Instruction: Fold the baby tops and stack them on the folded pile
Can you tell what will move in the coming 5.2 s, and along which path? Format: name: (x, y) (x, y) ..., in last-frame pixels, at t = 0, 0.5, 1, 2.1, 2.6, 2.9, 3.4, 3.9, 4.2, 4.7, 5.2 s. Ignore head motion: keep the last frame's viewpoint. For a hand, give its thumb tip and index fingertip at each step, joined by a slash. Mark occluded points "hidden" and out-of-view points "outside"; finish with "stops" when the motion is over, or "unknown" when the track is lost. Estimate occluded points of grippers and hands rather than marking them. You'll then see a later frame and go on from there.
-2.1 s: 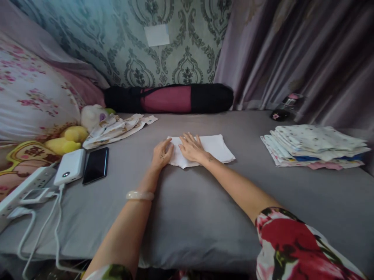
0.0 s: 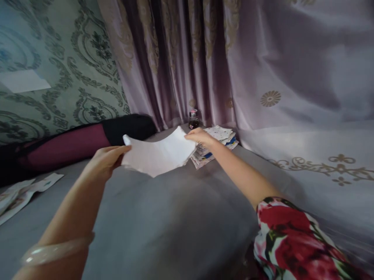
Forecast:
folded plain white baby top: (159, 156) (210, 126) (209, 134) (201, 146) stops
lion-print long-sleeved baby top: (23, 194) (23, 194) (23, 194) (23, 194) (23, 194) (23, 194) (23, 194) outside (14, 204) (55, 200) (97, 205)
left hand: (134, 145)/(130, 149) (193, 124)/(190, 129) (193, 142)/(192, 145) (193, 151)/(190, 145) (113, 186)/(110, 181) (63, 207)/(62, 206) outside (30, 197)/(30, 191) (104, 182)/(108, 177) (112, 197)/(111, 189) (104, 192)/(109, 194)
right hand: (185, 137)/(185, 139) (224, 113)/(226, 111) (227, 121)/(228, 120) unknown

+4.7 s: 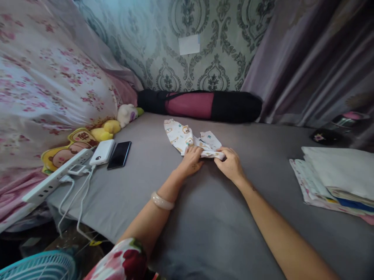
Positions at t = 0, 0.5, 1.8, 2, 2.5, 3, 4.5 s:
lion-print long-sleeved baby top: (192, 143) (214, 169) (216, 164) (218, 161) (210, 149) (215, 109) (216, 135)
left hand: (203, 160)/(205, 154) (210, 156)/(208, 159) (191, 147)/(193, 148) (184, 145)/(183, 146) (169, 118)/(169, 121) (170, 76)/(172, 80) (164, 100)/(168, 96)
right hand: (217, 158)/(215, 154) (225, 162)/(222, 162) (234, 160)/(237, 164) (243, 162)/(243, 164) (256, 122)/(259, 127) (286, 75)/(279, 82) (285, 115)/(277, 112)

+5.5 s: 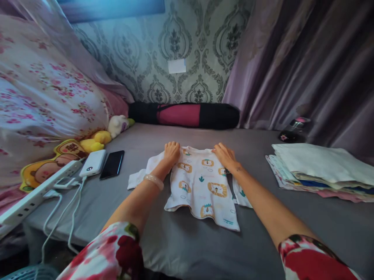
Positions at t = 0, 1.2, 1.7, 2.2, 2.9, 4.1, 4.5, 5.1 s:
lion-print long-sleeved baby top: (200, 182) (199, 166) (199, 165) (198, 164) (203, 164) (202, 165) (197, 163) (198, 162)
left hand: (177, 151)/(179, 150) (188, 139)/(189, 139) (179, 139)/(175, 145) (162, 146)/(159, 149) (198, 146)/(200, 145) (201, 157)/(203, 152) (178, 174)/(175, 168) (176, 184)/(177, 178)
right hand: (214, 151)/(214, 152) (210, 141)/(208, 142) (217, 137)/(218, 145) (224, 147)/(224, 146) (236, 166)/(241, 166) (247, 167)/(241, 162) (213, 192)/(213, 186) (217, 189)/(212, 189)

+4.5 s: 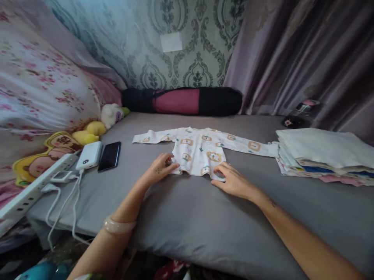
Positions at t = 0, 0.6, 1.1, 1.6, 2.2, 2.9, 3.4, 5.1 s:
left hand: (178, 164)/(175, 157) (176, 173)/(177, 167) (175, 166)/(176, 169) (174, 165)/(172, 159) (171, 164)/(169, 170) (174, 141)/(172, 147) (176, 143)/(174, 144) (207, 151)/(207, 144)
right hand: (213, 180)/(214, 175) (218, 178)/(213, 178) (221, 178)/(215, 179) (227, 174)/(217, 175) (234, 178)/(225, 181) (229, 148)/(225, 147) (232, 144)/(225, 143) unknown

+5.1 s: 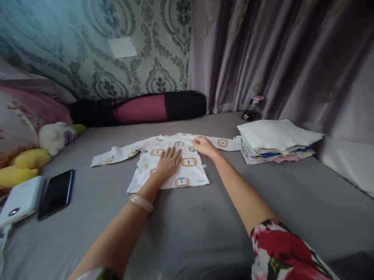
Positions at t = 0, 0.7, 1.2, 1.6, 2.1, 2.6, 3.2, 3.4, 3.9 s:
left hand: (180, 157)/(180, 150) (180, 158)/(180, 150) (180, 158)/(180, 150) (182, 155)/(181, 151) (195, 141)/(196, 140) (198, 145)/(198, 138) (204, 149)/(197, 135) (205, 148)/(198, 135) (195, 141)/(197, 141)

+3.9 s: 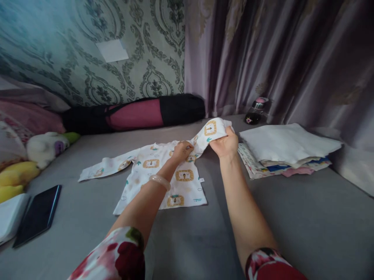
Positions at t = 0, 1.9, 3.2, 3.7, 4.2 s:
left hand: (192, 149)/(194, 149) (144, 149)/(149, 145) (146, 158)/(146, 149) (147, 157)/(147, 150) (153, 160)/(153, 154)
right hand: (227, 126)/(220, 117) (152, 158)/(158, 147) (176, 149)/(184, 141) stops

